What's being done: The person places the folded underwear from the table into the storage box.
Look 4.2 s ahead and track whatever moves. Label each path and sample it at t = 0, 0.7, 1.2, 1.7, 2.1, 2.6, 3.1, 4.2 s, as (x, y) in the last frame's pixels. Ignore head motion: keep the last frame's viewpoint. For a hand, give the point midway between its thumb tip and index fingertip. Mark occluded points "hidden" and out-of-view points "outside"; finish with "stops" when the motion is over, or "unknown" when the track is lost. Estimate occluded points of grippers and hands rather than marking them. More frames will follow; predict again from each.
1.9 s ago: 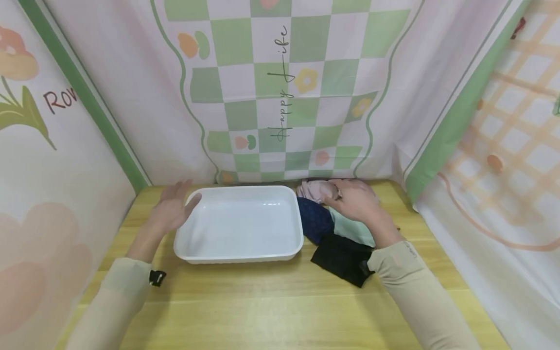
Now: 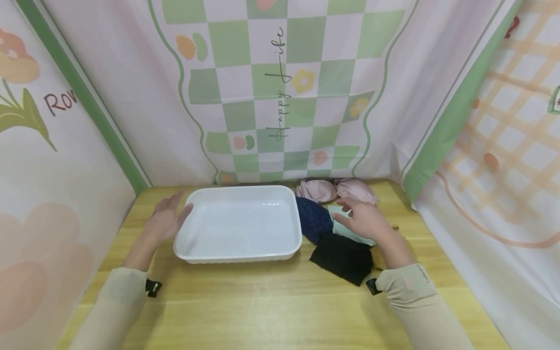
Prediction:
right hand: (346, 208) (350, 214) (352, 219) (353, 225) (354, 227) (354, 230) (356, 236) (357, 251)

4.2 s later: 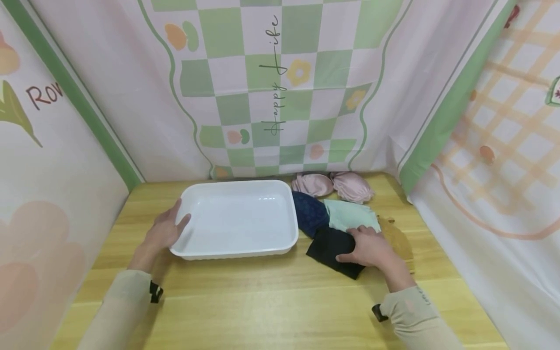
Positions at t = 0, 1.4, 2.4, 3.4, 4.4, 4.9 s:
black folded underwear: (336, 252) (336, 250) (334, 237) (320, 221) (292, 208) (280, 208)
right hand: (353, 245) (352, 256) (350, 242) (337, 224) (311, 215) (299, 215)

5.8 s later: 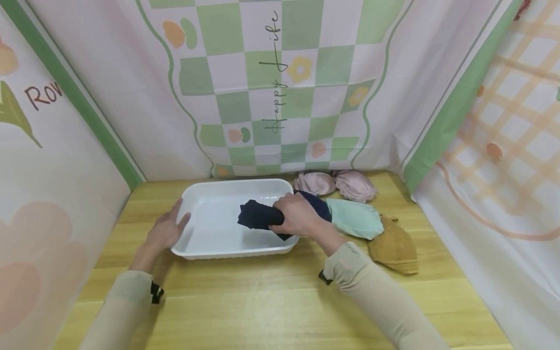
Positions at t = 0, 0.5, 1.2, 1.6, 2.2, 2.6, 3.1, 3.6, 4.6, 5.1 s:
black folded underwear: (264, 217) (261, 225) (262, 232) stops
right hand: (284, 220) (281, 226) (281, 231) (282, 229) (283, 224) (286, 221) (287, 215) (291, 209) (300, 202) (310, 198)

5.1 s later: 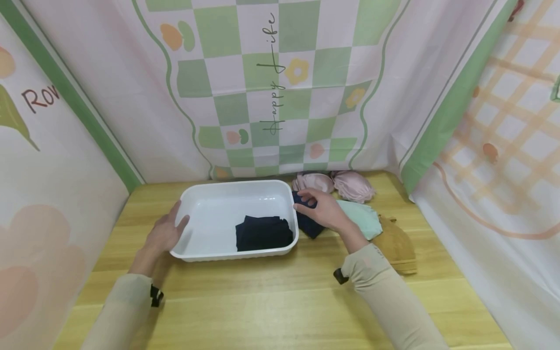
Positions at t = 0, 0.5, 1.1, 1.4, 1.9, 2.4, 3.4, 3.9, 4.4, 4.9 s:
navy blue folded bra: (308, 218) (308, 218) (308, 218) (308, 218) (308, 218) (308, 206) (309, 204) (309, 199) (312, 194) (312, 189)
right hand: (308, 199) (317, 198) (321, 199) (323, 201) (324, 206) (323, 213) (325, 214) (326, 210) (329, 206) (328, 203)

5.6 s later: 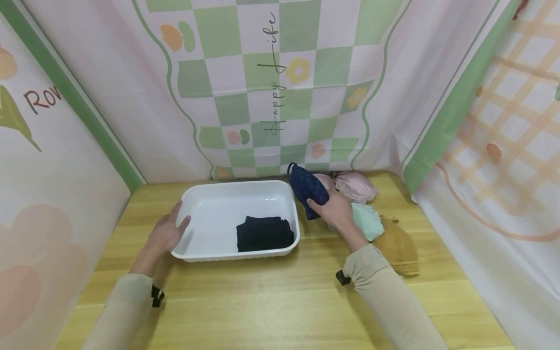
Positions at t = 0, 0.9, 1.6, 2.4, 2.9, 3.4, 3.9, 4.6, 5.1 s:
navy blue folded bra: (308, 188) (297, 186) (288, 191) (277, 198) (266, 208) (262, 216) (261, 230) stops
right hand: (327, 199) (316, 195) (308, 198) (299, 203) (291, 214) (288, 221) (284, 230) (283, 221) (287, 209)

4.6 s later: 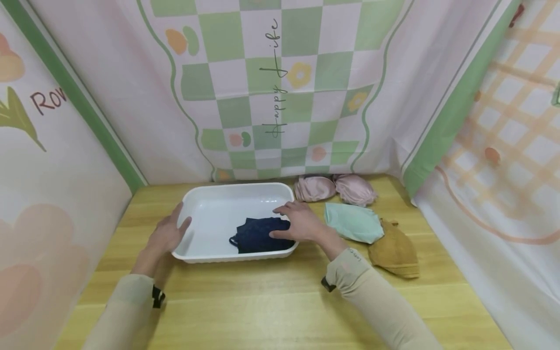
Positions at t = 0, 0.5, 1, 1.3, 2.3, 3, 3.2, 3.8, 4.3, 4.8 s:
right hand: (284, 222) (288, 210) (292, 207) (294, 205) (307, 200) (313, 197) (315, 197) (320, 195) (326, 196) (333, 194)

